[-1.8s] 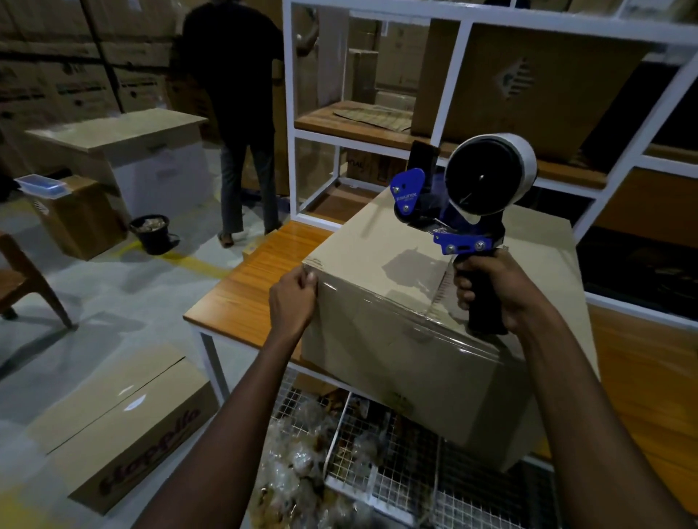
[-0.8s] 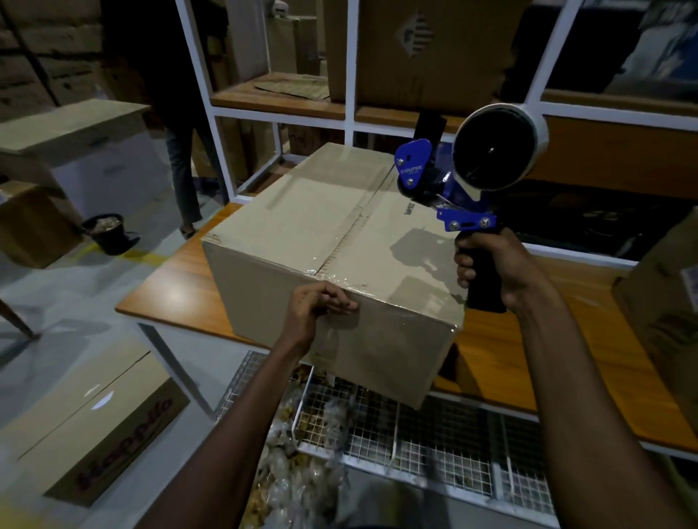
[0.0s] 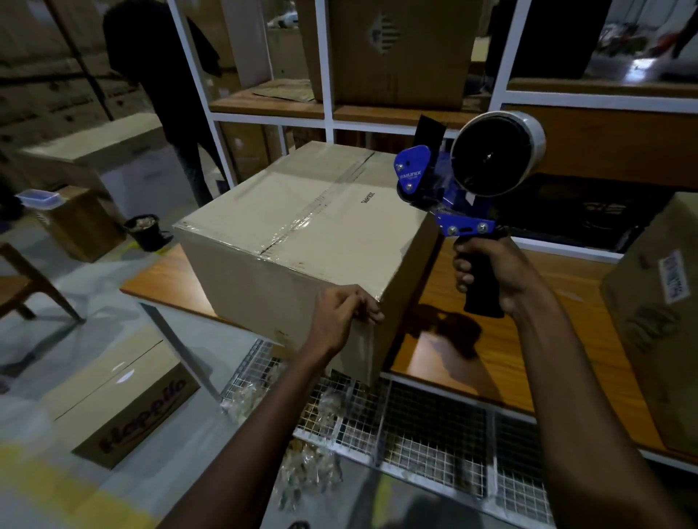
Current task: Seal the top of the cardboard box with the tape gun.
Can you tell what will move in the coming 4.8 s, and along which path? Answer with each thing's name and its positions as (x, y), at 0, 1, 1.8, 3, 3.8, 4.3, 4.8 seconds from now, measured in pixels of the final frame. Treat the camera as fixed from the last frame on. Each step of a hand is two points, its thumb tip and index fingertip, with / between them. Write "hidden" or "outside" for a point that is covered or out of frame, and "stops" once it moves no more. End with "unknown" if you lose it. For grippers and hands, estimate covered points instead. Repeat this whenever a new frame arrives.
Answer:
blue and black tape gun: (469, 196) (298, 157) (427, 171) (420, 155) (440, 168) (332, 160) (244, 191)
Stayfree XL cardboard box: (311, 251) (306, 253) (298, 243) (247, 242) (253, 244) (291, 256) (232, 244)
left hand: (360, 296)/(377, 310) (224, 231)/(235, 229) (352, 261)/(328, 226) (267, 284)/(254, 242) (366, 289)/(359, 259) (203, 313)/(238, 279) (132, 280)/(158, 237)
right hand: (456, 249)/(462, 255) (303, 209)/(305, 211) (420, 221)/(422, 224) (410, 205)/(414, 210) (426, 216)/(428, 222) (330, 212)/(332, 218) (241, 240)/(244, 245)

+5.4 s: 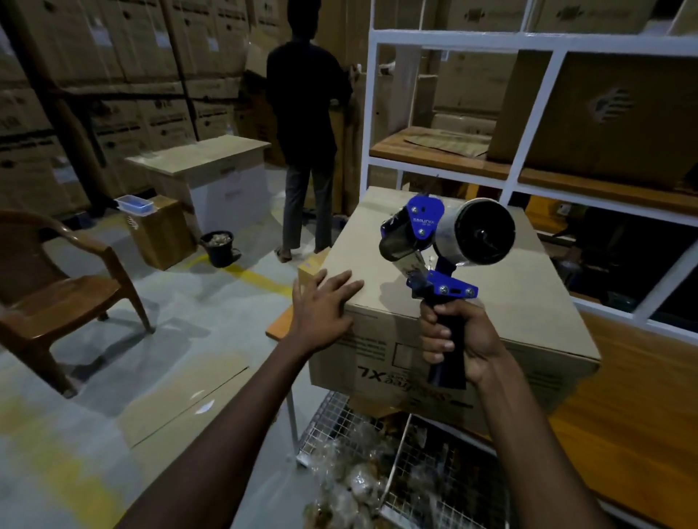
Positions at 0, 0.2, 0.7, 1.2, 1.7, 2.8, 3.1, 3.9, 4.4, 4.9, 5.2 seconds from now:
blue and black tape gun: (447, 265) (436, 264) (443, 267) (450, 269) (457, 273) (446, 271) (444, 274) (394, 251) (399, 245) (389, 272) (389, 278)
left hand: (348, 317)/(361, 279) (360, 275)/(359, 237) (384, 256)/(385, 230) (379, 251)/(381, 294) (377, 281)/(389, 275) (377, 290)/(383, 297) (373, 280)/(373, 286) (281, 284)/(279, 289) (290, 293)/(287, 301) (309, 299)/(297, 313) (309, 310)/(305, 338)
right hand: (434, 314)/(432, 319) (421, 310)/(420, 317) (426, 318)/(428, 324) (434, 329)/(437, 333) (442, 334)/(446, 337) (436, 324)/(443, 328) (440, 328)/(441, 326) (420, 300)/(421, 299) (427, 287)/(428, 285) (431, 304)/(431, 304) (433, 310)/(434, 306)

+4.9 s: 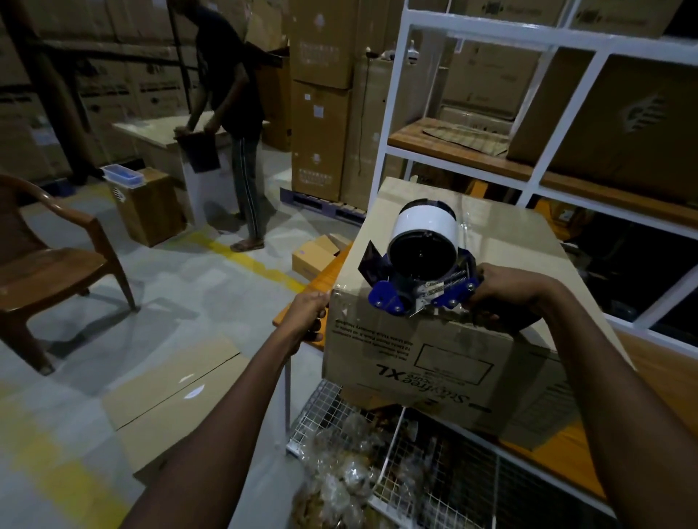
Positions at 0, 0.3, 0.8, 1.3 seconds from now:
blue and black tape gun: (423, 270) (421, 276) (418, 274) (491, 294)
Stayfree XL cardboard box: (464, 316) (464, 316) (466, 319) (482, 322)
left hand: (332, 293)/(320, 307) (332, 305)/(325, 333) (354, 312)/(342, 285) (347, 309)/(338, 283)
right hand: (466, 307)/(466, 307) (468, 313)/(466, 309) (470, 314)/(470, 316) (548, 331)/(556, 336)

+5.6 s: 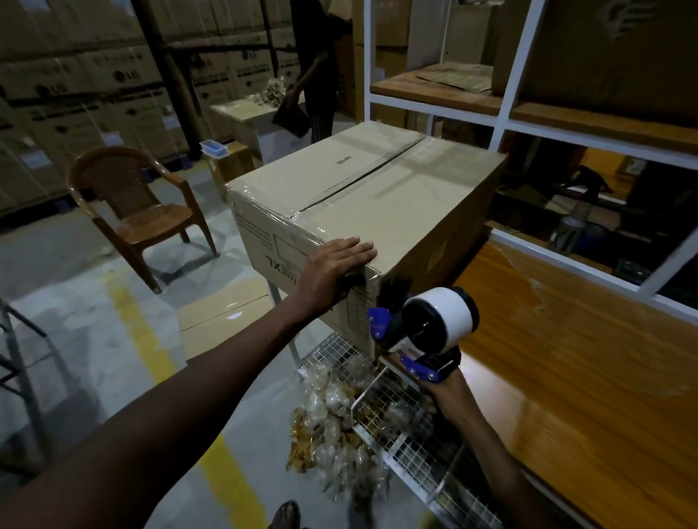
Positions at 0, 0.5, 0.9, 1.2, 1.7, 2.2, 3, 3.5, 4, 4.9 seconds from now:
blue and black tape gun: (428, 333) (496, 274) (365, 170) (314, 144) (308, 142) (305, 144) (307, 142) (302, 142) (298, 139) (360, 142)
Stayfree XL cardboard box: (360, 229) (354, 230) (344, 231) stops
left hand: (362, 280)/(372, 249) (363, 285)/(374, 248) (289, 232)/(296, 209) (207, 196)/(206, 180) (226, 200)/(222, 184) (221, 182)/(227, 188) (231, 183)/(234, 194) (223, 181)/(216, 187) (248, 215)/(260, 230) (316, 239)/(334, 256)
right hand: (411, 377)/(418, 362) (464, 318)/(468, 326) (363, 217)/(370, 225) (324, 186)/(324, 189) (317, 182)/(319, 186) (314, 183)/(316, 189) (317, 181)/(320, 188) (313, 181)/(313, 185) (308, 179)/(311, 184) (373, 190)/(378, 195)

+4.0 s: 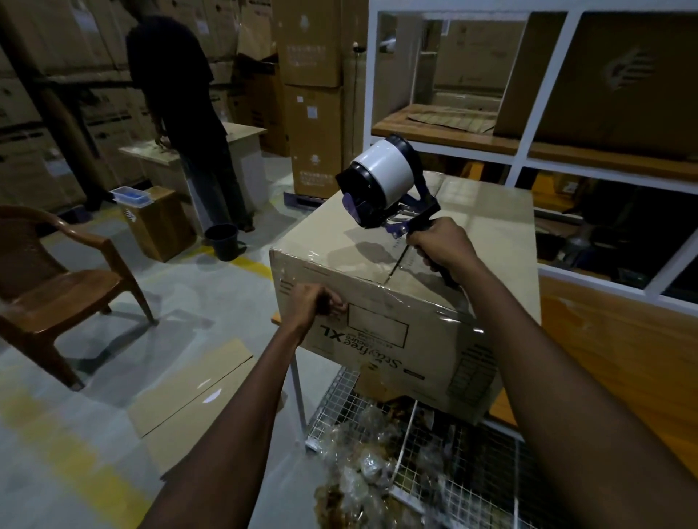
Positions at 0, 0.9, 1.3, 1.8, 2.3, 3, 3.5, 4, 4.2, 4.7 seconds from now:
blue and black tape gun: (393, 196) (460, 196) (461, 194) (461, 191) (464, 189) (466, 188) stops
left hand: (326, 290)/(343, 306) (466, 314)/(482, 328) (535, 350)/(519, 368) (546, 348)/(510, 351) (533, 336)/(489, 345) (523, 360)/(490, 310) (530, 359)/(497, 316) (529, 328)/(496, 323) (519, 351)/(498, 316) (454, 310)/(442, 286)
right hand: (409, 240)/(413, 245) (496, 246)/(507, 251) (501, 246)/(509, 251) (504, 244)/(508, 250) (506, 243)/(508, 251) (505, 244)/(508, 250) (504, 243)/(506, 251) (506, 243)/(510, 251) stops

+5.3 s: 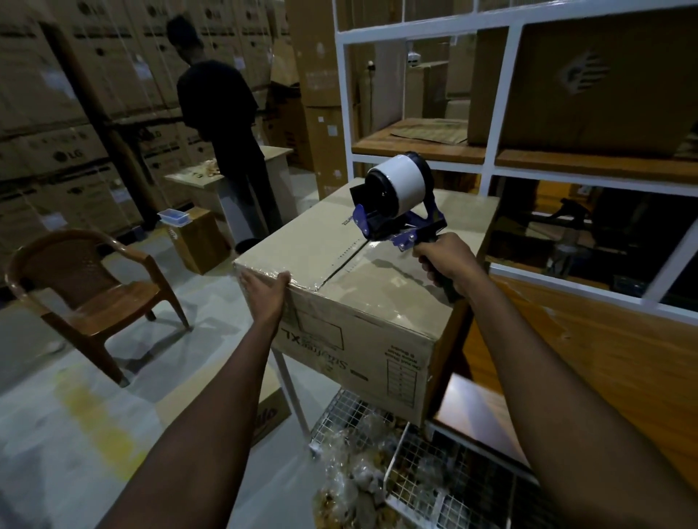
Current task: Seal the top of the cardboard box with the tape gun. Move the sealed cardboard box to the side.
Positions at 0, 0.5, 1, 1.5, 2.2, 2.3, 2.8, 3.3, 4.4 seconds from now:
blue and black tape gun: (400, 209) (407, 205) (548, 250) (606, 371) (600, 393) (614, 410) (614, 410) (614, 410) hidden
Stayfree XL cardboard box: (365, 286) (365, 286) (367, 284) (376, 284) (376, 285) (378, 285) (389, 289) (391, 290) (618, 261)
left hand: (287, 271)/(244, 272) (335, 296)/(322, 270) (448, 336)/(433, 302) (495, 339)/(471, 304) (491, 337)/(475, 306) (484, 334)/(476, 309) (324, 292)/(331, 281) (306, 306)/(285, 273) (502, 306)/(456, 205)
right hand: (414, 252)/(421, 258) (420, 252)/(425, 259) (546, 291)/(548, 311) (626, 422)/(651, 428) (612, 396)/(658, 390) (584, 341)/(622, 327) (410, 301)/(415, 297) (438, 328)/(480, 316) outside

